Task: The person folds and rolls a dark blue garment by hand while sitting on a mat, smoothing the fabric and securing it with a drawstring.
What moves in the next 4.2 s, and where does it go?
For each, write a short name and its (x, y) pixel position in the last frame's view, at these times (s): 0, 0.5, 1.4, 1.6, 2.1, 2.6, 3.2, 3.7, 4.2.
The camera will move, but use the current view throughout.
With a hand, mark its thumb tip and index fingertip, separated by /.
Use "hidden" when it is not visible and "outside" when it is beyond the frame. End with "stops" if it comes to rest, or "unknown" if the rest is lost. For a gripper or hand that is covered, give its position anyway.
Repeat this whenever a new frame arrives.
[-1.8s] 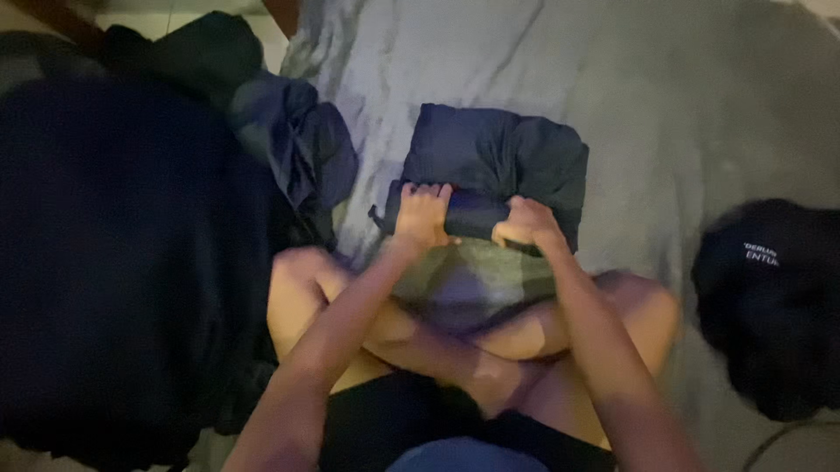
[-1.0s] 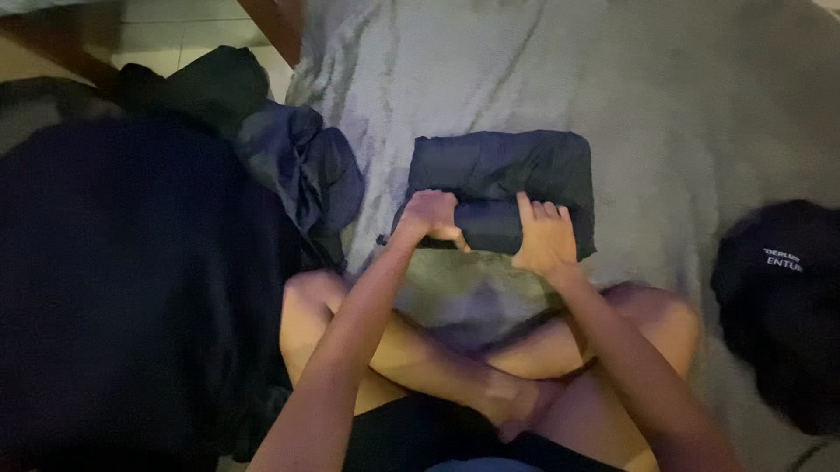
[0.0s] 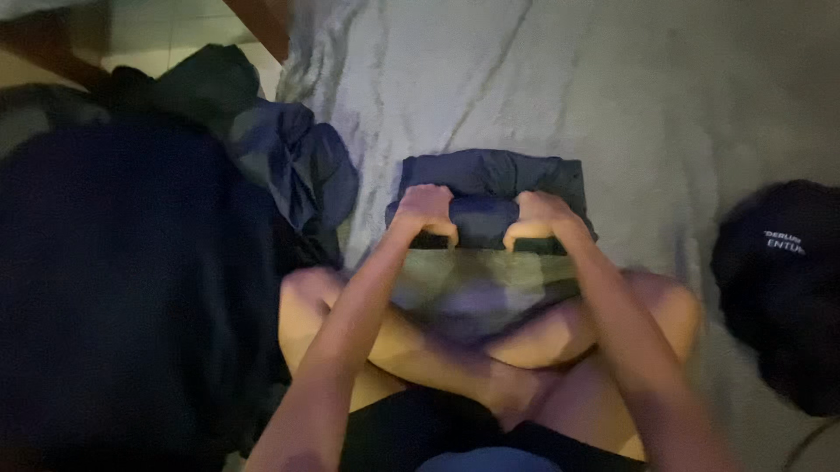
dark blue garment: (488, 203) (489, 207) (484, 219) (486, 215) (486, 216) (488, 212) (489, 207) (488, 213) (483, 227)
left hand: (457, 234)/(448, 209) (463, 229)/(450, 201) (457, 237)/(449, 198) (460, 227)/(451, 200) (459, 234)/(455, 194) (483, 244)/(461, 193) (484, 227)/(468, 188) (489, 233)/(471, 192) (497, 258)/(469, 203)
right hand: (508, 251)/(515, 221) (515, 243)/(515, 199) (511, 244)/(514, 207) (513, 241)/(512, 193) (500, 246)/(511, 202) (494, 230)/(509, 198) (496, 233)/(514, 184) (493, 224)/(506, 200) (493, 245)/(502, 211)

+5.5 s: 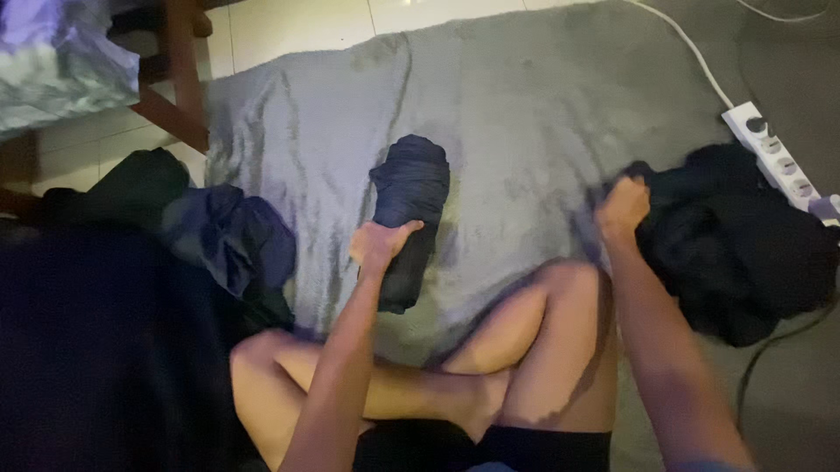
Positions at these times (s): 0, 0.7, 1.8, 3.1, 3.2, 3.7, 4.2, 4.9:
dark blue garment: (408, 220) (366, 219) (361, 218) (408, 225) (420, 223) (451, 217) (412, 221) (451, 214)
navy drawstring pouch: hidden (432, 159) (310, 157) stops
black cap with white lettering: (682, 216) (464, 121) (322, 58) (576, 176) stops
left hand: (423, 223)/(379, 234) (373, 221)/(338, 241) (363, 215)/(331, 240) (423, 252)/(384, 252) (430, 255)/(388, 245) (444, 271)/(426, 231) (394, 255)/(413, 233) (305, 167)/(307, 162)
right hand: (610, 199)/(618, 190) (534, 178)/(528, 162) (412, 61)/(400, 41) (393, 223)/(416, 213) (416, 225)/(430, 205) (479, 238)/(470, 211) (381, 249)/(408, 193) (421, 230)/(438, 182)

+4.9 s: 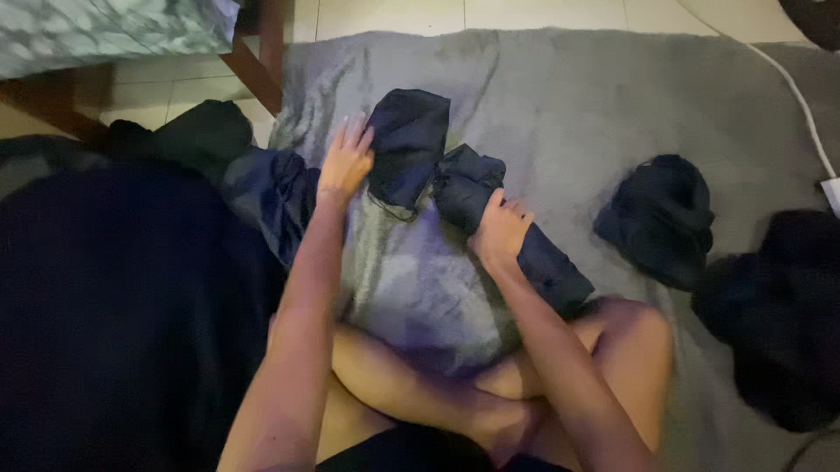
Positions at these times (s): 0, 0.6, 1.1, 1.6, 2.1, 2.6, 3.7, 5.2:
dark blue garment: (509, 231) (508, 232) (512, 229) (519, 208) (477, 229) (490, 244) (480, 227) (476, 234)
navy drawstring pouch: (408, 147) (408, 147) (415, 142) (407, 129) (482, 164) (437, 148) (438, 175) (460, 157)
left hand: (371, 153)/(374, 148) (389, 160)/(386, 162) (383, 163)/(381, 162) (427, 110)/(436, 118) (415, 158)/(462, 141) (393, 114)/(390, 116) (408, 151)/(413, 148) (487, 307)/(459, 233)
right hand: (474, 240)/(502, 196) (474, 239)/(500, 195) (472, 240)/(491, 172) (486, 224)/(523, 160) (482, 267)/(483, 167) (498, 280)/(489, 212) (468, 249)/(465, 188) (476, 188)/(494, 199)

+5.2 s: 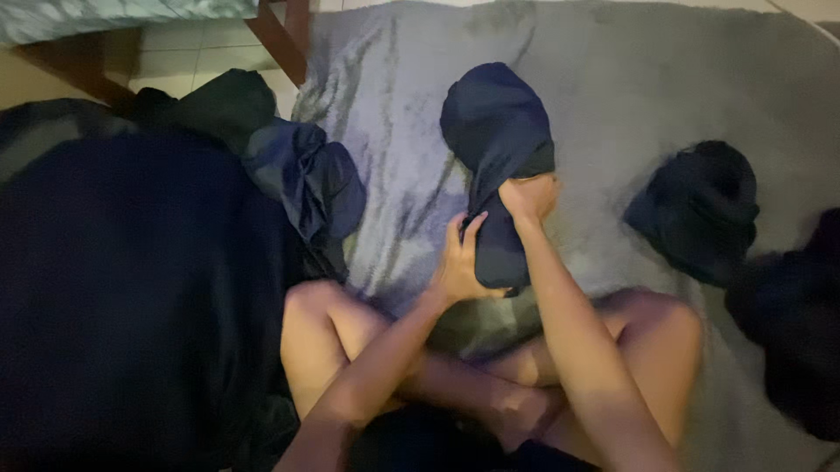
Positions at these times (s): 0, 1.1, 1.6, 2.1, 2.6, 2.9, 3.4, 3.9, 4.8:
dark blue garment: (501, 216) (489, 217) (486, 229) (497, 242) (509, 241) (514, 240) hidden hidden hidden
navy drawstring pouch: (496, 128) (482, 132) (478, 144) (486, 154) (503, 151) (513, 151) (506, 159) (504, 150) (434, 148)
left hand: (509, 292)/(485, 213) (488, 247)/(456, 199) (472, 254)/(457, 212) (473, 228)/(464, 222) (498, 237)/(477, 218) (487, 234)/(484, 225) (466, 241)/(454, 209) (463, 230)/(450, 206) (456, 221)/(418, 207)
right hand: (504, 168)/(522, 181) (525, 191)/(522, 191) (494, 255)/(518, 218) (520, 213)/(536, 222) (551, 212)/(552, 218) (545, 227)/(541, 223) (511, 241)/(539, 229) (494, 233)/(491, 236) (489, 231)/(501, 190)

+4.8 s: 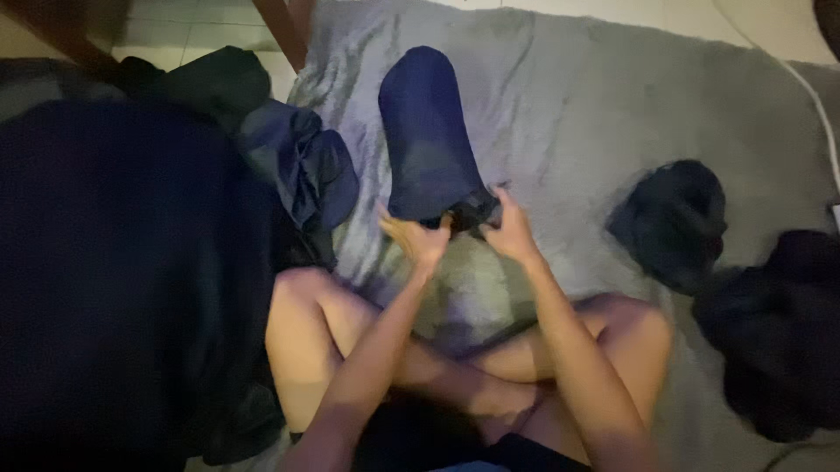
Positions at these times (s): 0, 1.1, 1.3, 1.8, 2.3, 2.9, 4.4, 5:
navy drawstring pouch: (430, 139) (439, 141) (447, 144) (447, 147) (444, 142) stops
left hand: (446, 214)/(410, 197) (475, 227)/(486, 206) (441, 258)/(487, 216) (445, 218)/(449, 193) (455, 217)/(448, 216) (459, 217)/(457, 218) (429, 198)/(432, 173) (436, 208)/(442, 161)
right hand: (479, 224)/(493, 186) (484, 215)/(493, 210) (516, 214)/(525, 202) (470, 254)/(483, 255) (488, 220)/(484, 219) (454, 226)/(452, 215) (503, 207)/(507, 204) (506, 207)/(493, 228)

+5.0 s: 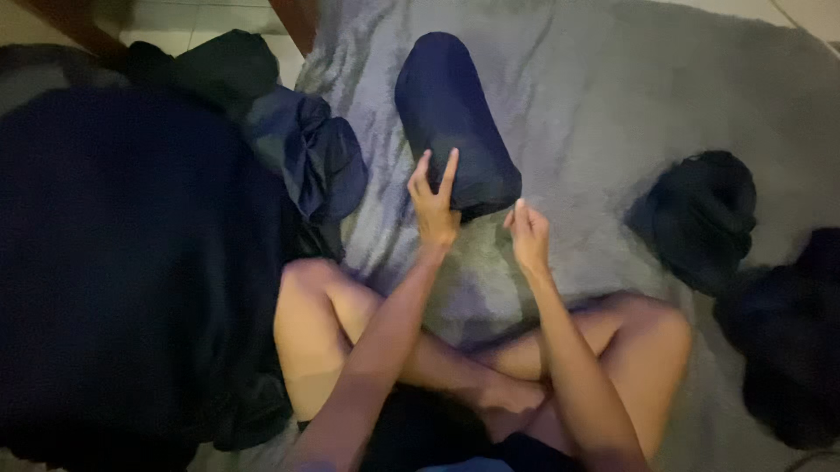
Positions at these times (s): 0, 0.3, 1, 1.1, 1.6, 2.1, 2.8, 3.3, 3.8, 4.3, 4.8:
navy drawstring pouch: (454, 127) (455, 129) (427, 111) (427, 110) (433, 111) (440, 112) stops
left hand: (447, 202)/(453, 154) (491, 220)/(525, 196) (465, 172)/(475, 150) (463, 179)/(474, 155) (468, 189)/(472, 185) (466, 179)/(481, 164) (471, 209)/(483, 196) (506, 239)/(504, 247) (462, 215)/(443, 206) (507, 245)/(506, 237) (468, 207)/(477, 200)
right hand: (520, 202)/(506, 223) (524, 203)/(507, 221) (530, 240)/(526, 247) (543, 231)/(547, 247) (466, 191)/(471, 197) (492, 209)/(492, 228) (488, 233)/(485, 233) (513, 222)/(507, 209) (511, 244)/(514, 233) (508, 244)/(507, 241) (586, 236)/(591, 227)

